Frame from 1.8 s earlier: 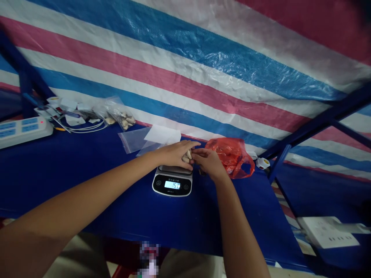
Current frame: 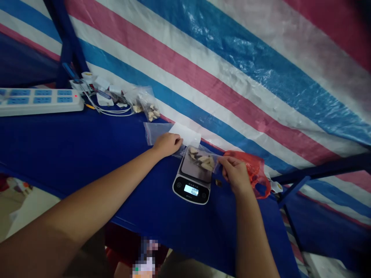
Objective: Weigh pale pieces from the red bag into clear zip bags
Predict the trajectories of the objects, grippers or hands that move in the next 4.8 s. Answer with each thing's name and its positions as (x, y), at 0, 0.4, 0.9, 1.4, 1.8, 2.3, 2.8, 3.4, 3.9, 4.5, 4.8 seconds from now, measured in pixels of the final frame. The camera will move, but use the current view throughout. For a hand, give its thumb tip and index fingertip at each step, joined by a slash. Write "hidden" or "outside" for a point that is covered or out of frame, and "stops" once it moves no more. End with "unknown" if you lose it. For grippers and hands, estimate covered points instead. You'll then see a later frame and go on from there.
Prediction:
clear zip bag: (202, 160) (209, 171) (214, 151) (204, 160) (204, 160) (204, 160) (206, 162) (155, 109) (156, 113) stops
clear zip bag: (155, 133) (155, 133) (155, 133) (155, 133) (155, 133) (155, 133) (155, 133) (155, 133) (148, 128) (154, 135) (197, 215)
pale piece: hidden hidden hidden hidden (233, 180) (233, 182) (231, 177) hidden hidden (231, 180) (246, 172)
left hand: (182, 139)/(177, 146) (181, 140)/(177, 146) (181, 140)/(177, 146) (182, 139)/(177, 145) (182, 139)/(176, 146) (180, 134)/(176, 141) (221, 162)/(224, 161) (165, 88)/(155, 83) (148, 118)/(138, 117) (155, 122)/(159, 104) (214, 190)/(228, 180)
right hand: (219, 156)/(221, 165) (225, 149)/(237, 161) (227, 133)/(233, 143) (233, 163)/(230, 171) (232, 172)/(232, 169) (232, 177)/(228, 174) (229, 170)/(227, 174) (227, 168)/(225, 174) (226, 170)/(225, 175) (230, 173)/(226, 171) (243, 170)/(243, 165)

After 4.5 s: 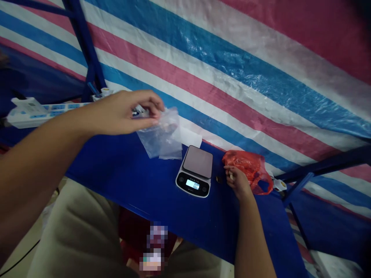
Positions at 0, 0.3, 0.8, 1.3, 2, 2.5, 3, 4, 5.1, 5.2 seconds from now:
clear zip bag: (159, 134) (197, 201) (204, 199) (218, 218) (220, 220) (219, 221) (217, 222) (216, 232) stops
pale piece: (231, 176) (241, 166) (227, 189) (201, 230) (198, 218) (197, 220) (196, 222) (193, 228) stops
small brownish piece: (219, 179) (219, 179) (219, 179) (219, 179) (219, 179) (219, 179) (208, 235) (207, 240) stops
left hand: (159, 122)/(162, 110) (208, 177)/(221, 169) (220, 188)/(241, 188) (233, 195)/(246, 152) (238, 206)/(263, 210) unknown
right hand: (229, 169)/(226, 168) (238, 164)/(239, 160) (229, 186)/(227, 191) (235, 193)/(236, 202) (245, 180)/(247, 195) (227, 176)/(228, 176) (244, 187)/(242, 185) (250, 164)/(259, 168) unknown

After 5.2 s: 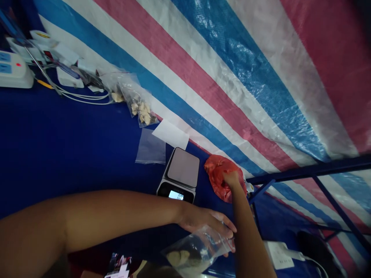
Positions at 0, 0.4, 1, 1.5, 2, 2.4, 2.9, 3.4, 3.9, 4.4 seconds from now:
clear zip bag: (197, 249) (197, 249) (196, 246) (194, 163) (190, 175) stops
pale piece: hidden (231, 178) (229, 191) (227, 204) (223, 198) (219, 197) (231, 200) (234, 183) (237, 185) hidden
left hand: (232, 244)/(234, 234) (233, 238)/(234, 232) (232, 234)/(233, 229) (221, 221)/(241, 187) (168, 137)/(166, 138) (162, 139)/(159, 138) (166, 142)/(165, 141) stops

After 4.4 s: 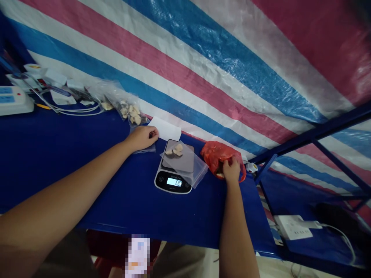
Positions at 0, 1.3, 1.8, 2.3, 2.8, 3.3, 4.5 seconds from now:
pale piece: hidden hidden hidden hidden (198, 170) (191, 167) (178, 156)
left hand: (158, 137)/(157, 137) (162, 137)/(162, 138) (161, 138)/(162, 139) (162, 138)/(162, 139) (163, 138)/(163, 139) (166, 138)/(164, 142) (166, 135)/(163, 140)

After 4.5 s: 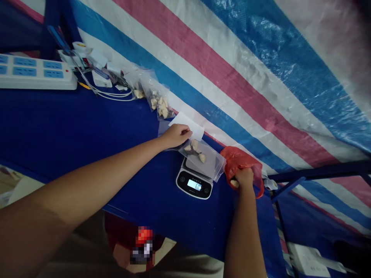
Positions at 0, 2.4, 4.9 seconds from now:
right hand: (236, 166)/(236, 163) (142, 252)/(149, 228) unknown

